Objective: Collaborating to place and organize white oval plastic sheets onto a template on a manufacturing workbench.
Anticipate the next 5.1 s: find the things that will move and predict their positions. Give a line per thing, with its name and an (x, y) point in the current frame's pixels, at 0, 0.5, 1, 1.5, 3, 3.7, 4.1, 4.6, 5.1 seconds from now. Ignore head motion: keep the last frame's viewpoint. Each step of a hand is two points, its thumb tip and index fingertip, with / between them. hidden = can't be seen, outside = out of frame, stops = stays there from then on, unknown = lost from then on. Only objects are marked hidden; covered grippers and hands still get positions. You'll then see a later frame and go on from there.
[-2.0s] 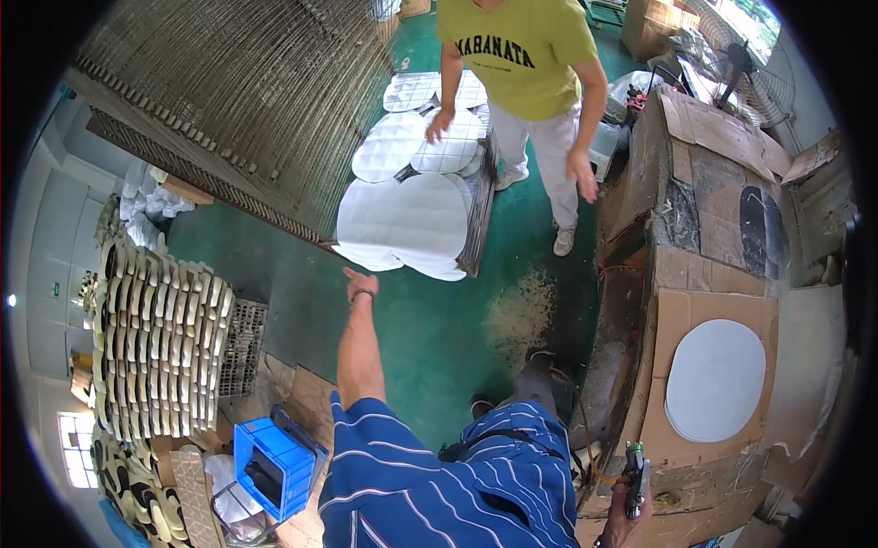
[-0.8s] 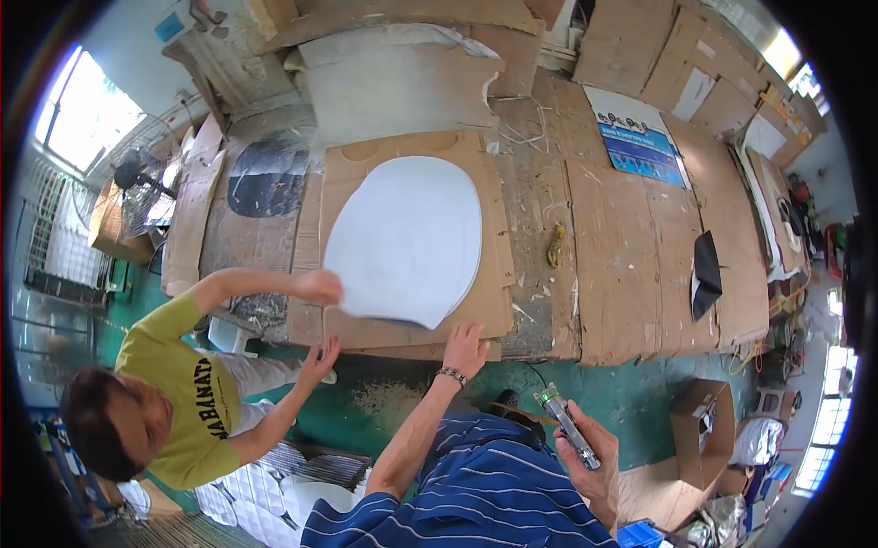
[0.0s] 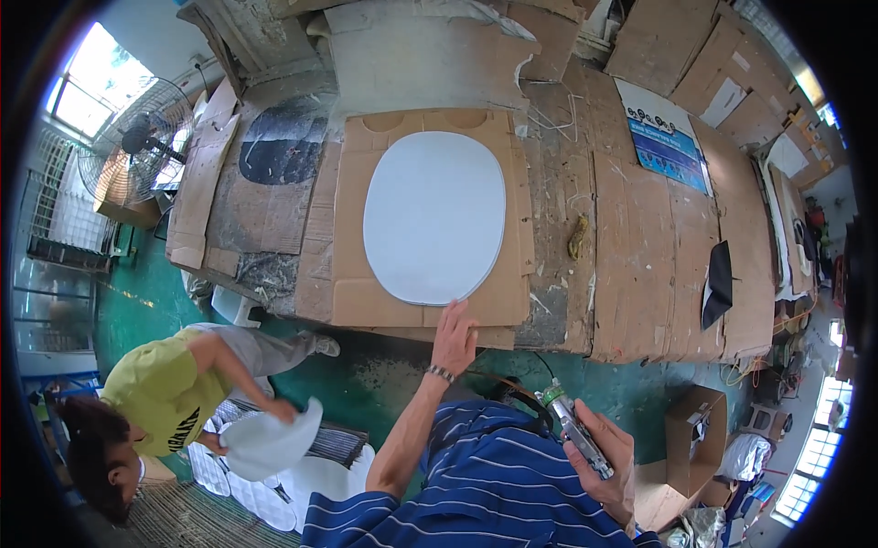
metal spray gun with green collar: (578, 434) (577, 403) (576, 419) (595, 400) (604, 422) (583, 427) (578, 406) (580, 432) (607, 407)
left hand: (473, 331)/(474, 322) (416, 409)/(416, 408) (421, 398)/(421, 398) (420, 400)/(419, 401) (498, 323)/(494, 295) (458, 319)/(453, 302) (454, 328)/(452, 313) (452, 356)/(456, 352) (420, 391)/(423, 389)
right hand: (568, 449)/(577, 400) (568, 420)/(578, 370) (571, 434)/(575, 390) (585, 417)/(594, 371) (592, 435)/(609, 393) (573, 444)/(587, 395) (569, 420)/(580, 376) (573, 447)/(578, 403) (598, 419)/(610, 376)

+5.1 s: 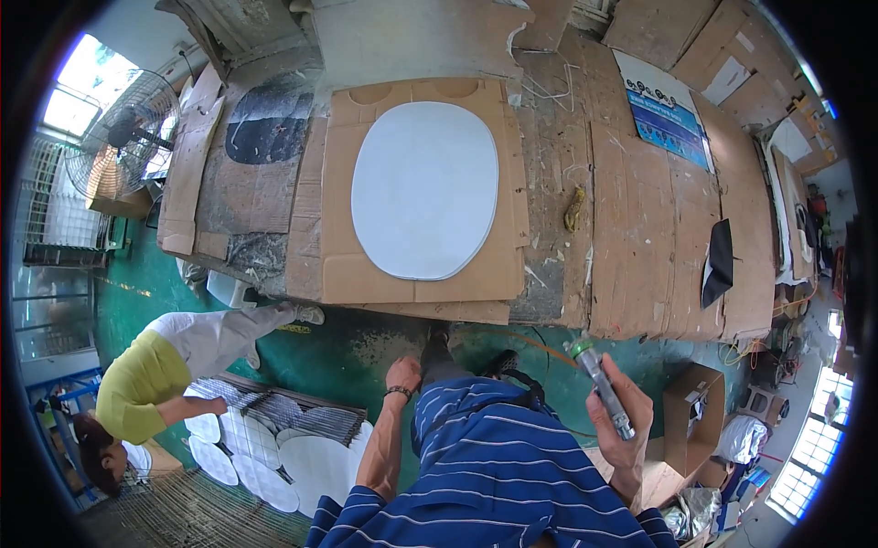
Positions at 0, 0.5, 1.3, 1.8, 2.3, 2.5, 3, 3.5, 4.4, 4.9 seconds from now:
metal spray gun with green collar: (602, 389) (597, 414) (598, 403) (578, 408) (555, 404) (584, 384) (560, 394) (565, 420) (587, 412) (584, 423)
left hand: (414, 368)/(417, 366) (424, 355)/(427, 353) (476, 301)/(481, 289) (438, 304)/(432, 289) (435, 309)/(429, 296) (435, 309)/(431, 299) (419, 356)/(421, 352) (410, 367)/(411, 365) (467, 306)/(472, 297) (462, 307)/(464, 302)
right hand: (592, 402)/(605, 357) (586, 426)/(596, 385) (587, 419)/(606, 372) (569, 423)/(582, 377) (547, 420)/(555, 372) (570, 397)/(586, 347) (553, 412)/(559, 361) (560, 434)/(566, 390) (575, 425)/(593, 382) (573, 432)/(591, 394)

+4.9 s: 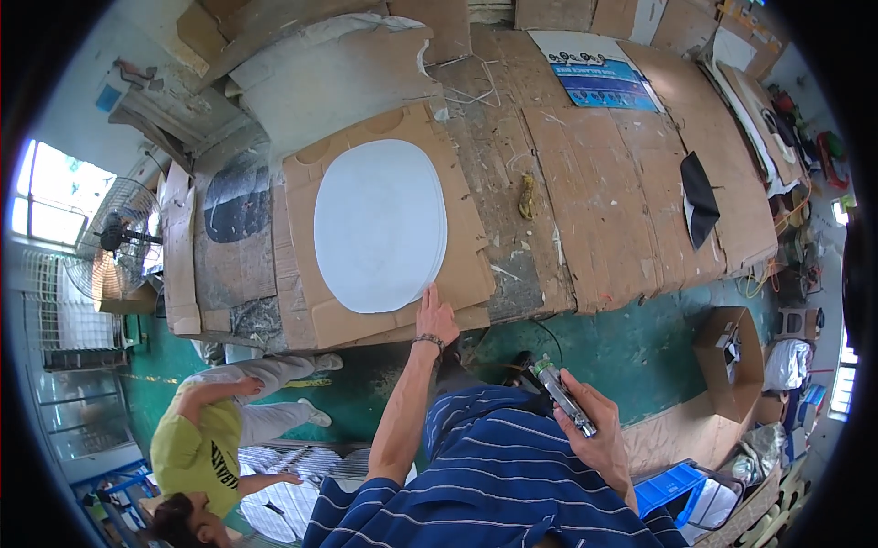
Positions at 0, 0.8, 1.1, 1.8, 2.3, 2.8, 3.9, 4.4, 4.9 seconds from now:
metal spray gun with green collar: (567, 401) (620, 395) (603, 387) (545, 401) (586, 394) (531, 410) (555, 367) (565, 378) (570, 381)
left hand: (448, 322)/(448, 316) (473, 305)/(461, 291) (472, 309)/(457, 291) (459, 326)/(450, 309) (458, 323)/(453, 312) (448, 322)/(451, 314) (422, 391)/(428, 386) (426, 375)/(431, 370) (446, 335)/(451, 327)
right hand: (559, 413)/(564, 370) (614, 411)/(610, 379) (596, 405)/(590, 373) (544, 420)/(544, 376) (577, 411)/(585, 366) (533, 427)/(526, 379) (549, 381)/(545, 331) (556, 394)/(555, 343) (562, 397)/(569, 350)

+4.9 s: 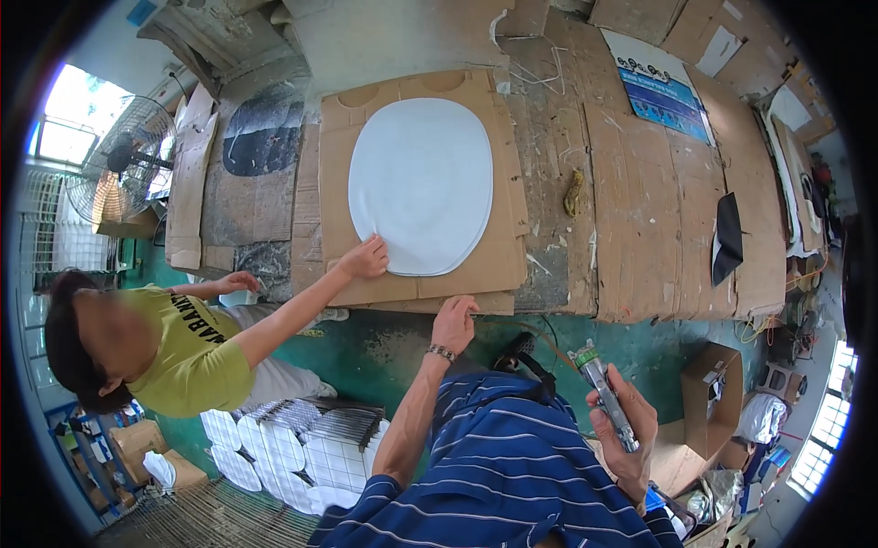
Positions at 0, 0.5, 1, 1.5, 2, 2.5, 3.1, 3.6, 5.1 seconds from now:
metal spray gun with green collar: (605, 397) (588, 399) (575, 382) (591, 403) (610, 376) (613, 402) (605, 397) (594, 391) (614, 373)
left hand: (465, 315)/(473, 308) (463, 294)/(463, 278) (457, 303)/(462, 292) (436, 349)/(442, 345) (435, 354)/(441, 350) (449, 339)/(456, 335) (475, 303)/(482, 293) (452, 295)/(432, 269) (448, 317)/(448, 309)
right hand: (595, 411)/(610, 366) (584, 416)/(594, 367) (568, 402)/(574, 349) (587, 415)/(596, 367) (597, 387)/(609, 345) (601, 412)/(615, 368) (595, 414)/(609, 366) (585, 413)/(596, 360) (602, 386)/(616, 337)

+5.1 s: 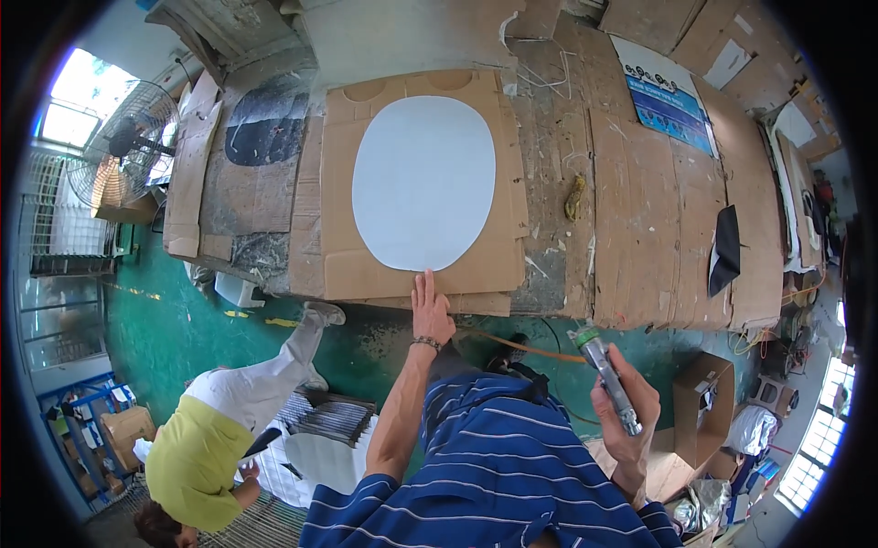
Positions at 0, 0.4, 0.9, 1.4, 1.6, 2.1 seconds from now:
metal spray gun with green collar: (608, 379) (596, 398) (619, 410) (639, 403) (623, 389) (596, 361)
left hand: (444, 315)/(444, 308) (439, 316)/(443, 307) (436, 366)/(439, 357) (444, 351)/(448, 337) (443, 296)/(434, 268) (423, 283)/(396, 254)
right hand: (595, 392)/(611, 344) (580, 422)/(590, 374) (612, 425)/(621, 383) (628, 415)/(642, 373) (615, 400)/(625, 359) (584, 373)/(596, 322)

